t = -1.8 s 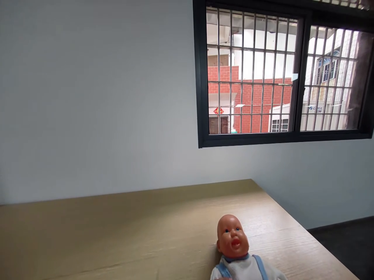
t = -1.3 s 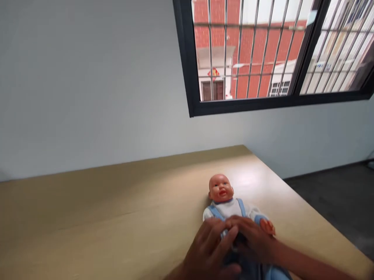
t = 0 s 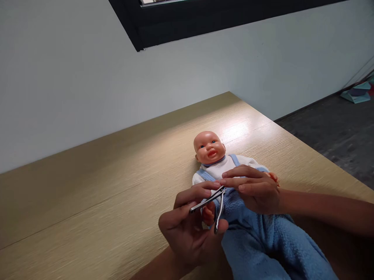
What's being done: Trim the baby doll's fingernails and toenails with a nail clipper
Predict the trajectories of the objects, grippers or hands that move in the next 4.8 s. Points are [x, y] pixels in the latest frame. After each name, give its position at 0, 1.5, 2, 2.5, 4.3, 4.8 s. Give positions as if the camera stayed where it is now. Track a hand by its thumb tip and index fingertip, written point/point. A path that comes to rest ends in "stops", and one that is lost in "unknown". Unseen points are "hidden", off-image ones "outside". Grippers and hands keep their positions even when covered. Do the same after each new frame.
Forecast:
metal nail clipper: [214, 202] [214, 198] [214, 199] [215, 199] [212, 205] [228, 226]
left hand: [224, 222]/[197, 210] [217, 208]/[206, 211] [218, 208]/[213, 211] [217, 210]/[212, 211] [219, 209]/[205, 213] [239, 234]/[212, 237]

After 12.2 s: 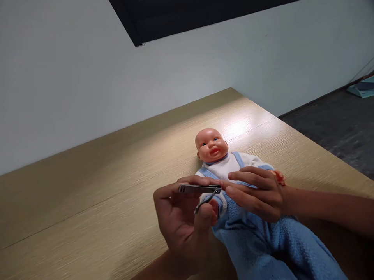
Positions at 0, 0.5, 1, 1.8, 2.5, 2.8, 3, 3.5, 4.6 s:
metal nail clipper: [203, 193] [201, 180] [207, 179] [210, 181] [211, 181] [211, 181] [211, 180] [211, 181] [223, 185]
left hand: [208, 201]/[190, 192] [197, 168]/[200, 176] [202, 171]/[211, 169] [204, 176]/[213, 171] [204, 179]/[213, 171] [207, 178]/[213, 171] [207, 181]/[216, 173] [205, 180]/[215, 173] [235, 194]/[228, 183]
right hand: [241, 203]/[224, 192] [229, 200]/[242, 206] [234, 202]/[229, 203] [233, 205]/[223, 200] [233, 202]/[224, 199] [233, 202]/[224, 199] [231, 201]/[225, 200] [235, 204]/[236, 207] [234, 204]/[235, 205]

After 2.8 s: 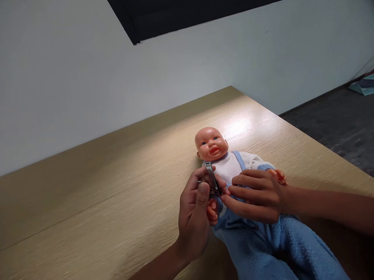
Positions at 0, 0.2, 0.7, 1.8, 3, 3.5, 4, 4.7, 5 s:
metal nail clipper: [212, 180] [211, 180] [211, 180] [224, 184] [217, 190] [213, 189] [213, 189] [211, 186] [210, 186]
left hand: [207, 178]/[214, 171] [207, 181]/[216, 172] [205, 180]/[215, 172] [235, 194]/[229, 182] [213, 181]/[219, 189] [216, 177]/[215, 190] [215, 178]/[217, 188] [223, 188]/[220, 189] [224, 188]/[218, 190]
right hand: [233, 202]/[225, 199] [232, 201]/[226, 199] [236, 204]/[237, 206] [234, 204]/[236, 205] [230, 204]/[226, 185] [229, 201]/[219, 191] [228, 199]/[220, 190] [230, 198]/[220, 185] [229, 199]/[220, 186]

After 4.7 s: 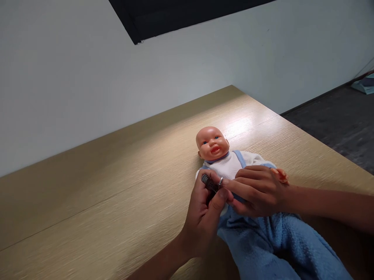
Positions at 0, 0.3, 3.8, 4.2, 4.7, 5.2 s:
metal nail clipper: [212, 184] [211, 184] [242, 196] [239, 190] [237, 190] [238, 193]
left hand: [224, 186]/[221, 188] [225, 187]/[220, 189] [235, 189]/[224, 186] [224, 196]/[220, 194] [220, 198]/[222, 192] [221, 199]/[220, 189]
right hand: [231, 197]/[221, 183] [231, 197]/[222, 185] [230, 206]/[236, 195] [227, 190]/[234, 193] [227, 192]/[231, 193] [235, 199]/[226, 199]

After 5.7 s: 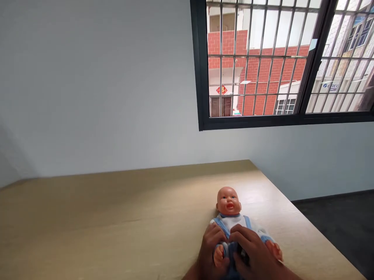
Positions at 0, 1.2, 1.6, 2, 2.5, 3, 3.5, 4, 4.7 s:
metal nail clipper: [243, 253] [240, 250] [240, 248] [238, 241] [240, 233] [240, 230] [243, 237] [237, 233] [243, 238]
left hand: [227, 261]/[227, 244] [234, 247]/[231, 248] stops
right hand: [239, 254]/[229, 246] [236, 265]/[238, 248] [235, 258]/[236, 250] [239, 250]/[234, 244] [239, 248]/[234, 242] [239, 248]/[233, 242] [240, 249]/[231, 229] [239, 250]/[230, 242] [239, 249]/[231, 226]

